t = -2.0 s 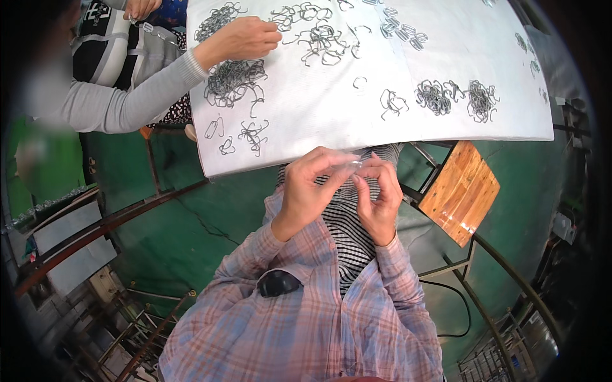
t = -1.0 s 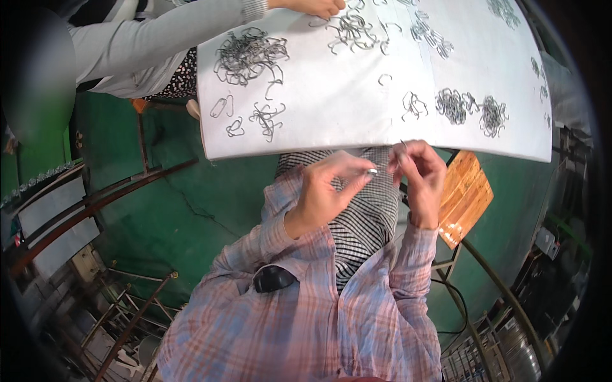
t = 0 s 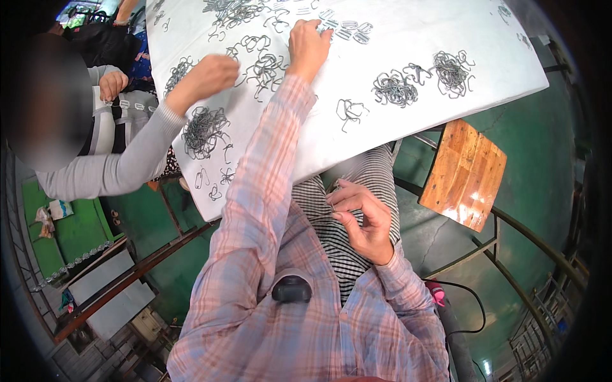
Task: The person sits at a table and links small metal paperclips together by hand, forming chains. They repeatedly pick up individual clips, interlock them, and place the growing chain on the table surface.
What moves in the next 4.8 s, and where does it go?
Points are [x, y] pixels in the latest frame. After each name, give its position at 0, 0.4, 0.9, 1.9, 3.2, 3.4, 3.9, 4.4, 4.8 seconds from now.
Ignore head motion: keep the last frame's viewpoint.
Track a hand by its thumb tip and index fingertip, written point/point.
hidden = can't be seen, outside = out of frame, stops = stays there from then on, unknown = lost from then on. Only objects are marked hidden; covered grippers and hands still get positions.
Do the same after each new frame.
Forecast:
metal clip chain: [332, 196] [333, 199] [324, 192] [309, 208] [324, 186] [329, 187] [315, 196] [310, 196] [304, 196]
oval metal clip link: hidden [320, 118] [324, 183] [312, 211] hidden hidden hidden hidden hidden
oval metal clip link: hidden hidden hidden hidden hidden [337, 84] [314, 197] [309, 191] [303, 193]
left hand: [327, 33]/[321, 27] [323, 123]/[322, 108] [314, 195]/[313, 185] [308, 215]/[307, 206] [324, 41]/[319, 32] [337, 90]/[333, 81] [306, 202]/[314, 183] [299, 196]/[297, 189] [295, 199]/[291, 194]
right hand: [333, 212]/[337, 210] [338, 205]/[342, 204] [331, 195]/[332, 192] [304, 80]/[300, 80] [323, 216]/[329, 212] [326, 211]/[331, 208] [323, 204]/[323, 203] [318, 199]/[320, 198] [313, 197]/[313, 192]

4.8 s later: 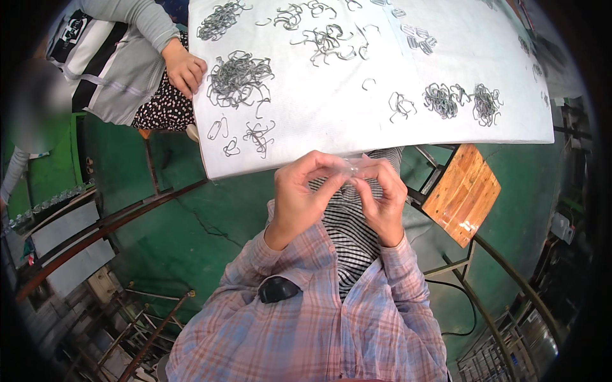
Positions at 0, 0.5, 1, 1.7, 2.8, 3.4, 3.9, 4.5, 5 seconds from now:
metal clip chain: [352, 172] [352, 185] [357, 189] [358, 189] [376, 180] [392, 178] [386, 162] [372, 169] [361, 166]
oval metal clip link: [352, 169] [355, 189] [362, 194] [360, 193] hidden hidden hidden hidden hidden
bent wire hook: hidden [351, 54] [352, 61] [340, 72] [375, 179] hidden hidden hidden hidden
oval metal clip link: hidden hidden hidden hidden hidden [412, 57] [388, 154] [374, 171] [362, 167]
bent wire hook: hidden hidden hidden hidden [365, 65] [365, 65] [365, 65] [351, 63] [392, 143]
left hand: [344, 173]/[342, 166] [343, 192]/[343, 184] [348, 195]/[352, 189] [349, 194]/[351, 187] [360, 143]/[365, 131] [411, 60]/[405, 49] [382, 158]/[383, 143] [362, 177]/[364, 164] [352, 174]/[349, 163]
right hand: [357, 176]/[360, 171] [358, 51]/[354, 49] [361, 54]/[357, 50] [348, 75]/[347, 71] [381, 183]/[387, 184] [396, 181]/[402, 181] [389, 168]/[395, 168] [354, 66]/[358, 63] [390, 150]/[392, 149]

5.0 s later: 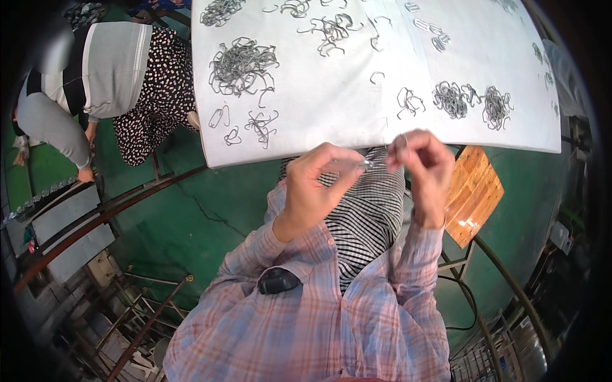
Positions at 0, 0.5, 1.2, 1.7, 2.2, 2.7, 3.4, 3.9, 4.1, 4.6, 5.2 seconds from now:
metal clip chain: [365, 162] [378, 168] [388, 169] [379, 157] [374, 170] [371, 187] [371, 191] [370, 181] [372, 176] [376, 174] [381, 172]
bent wire hook: [400, 142] [400, 164] hidden hidden hidden hidden hidden hidden hidden hidden hidden
oval metal clip link: hidden hidden [428, 54] [381, 146] [375, 173] [377, 189] [376, 193] [373, 182] [373, 178] hidden hidden
bent wire hook: hidden hidden hidden hidden hidden hidden [335, 69] [385, 126] [405, 149] [385, 177] hidden
left hand: [356, 170]/[353, 158] [365, 175]/[368, 159] [430, 63]/[426, 51] [374, 154]/[376, 136] [362, 176]/[366, 166] [363, 191]/[371, 182] [365, 195]/[372, 185] [362, 187]/[366, 179] [365, 186]/[363, 174] [364, 183]/[364, 172] [415, 27]/[411, 19]
right hand: [396, 148]/[398, 147] [381, 172]/[391, 172] [382, 188]/[390, 186] [383, 165]/[391, 163] [358, 71]/[359, 54] [359, 86]/[360, 81] [339, 65]/[344, 60] [392, 123]/[392, 125] [397, 155]/[398, 156] [380, 186]/[388, 187] [372, 191]/[379, 191]

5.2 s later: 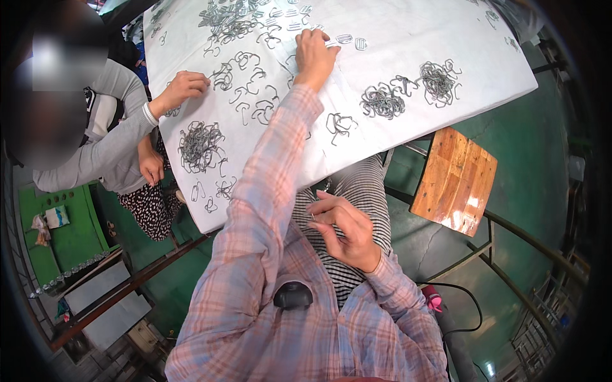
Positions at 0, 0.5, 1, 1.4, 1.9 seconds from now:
metal clip chain: [316, 203] [307, 202] [301, 206] [308, 214] [311, 219]
oval metal clip link: hidden [302, 189] [302, 208] [310, 215] [314, 219]
left hand: [333, 46]/[327, 40] [300, 196]/[302, 176] [294, 214]/[291, 206] [301, 218]/[300, 212] [305, 222]/[305, 218]
right hand: [313, 222]/[318, 221] [314, 210]/[318, 208] [322, 172]/[322, 168] [278, 88]/[281, 85] [290, 100]/[289, 97]

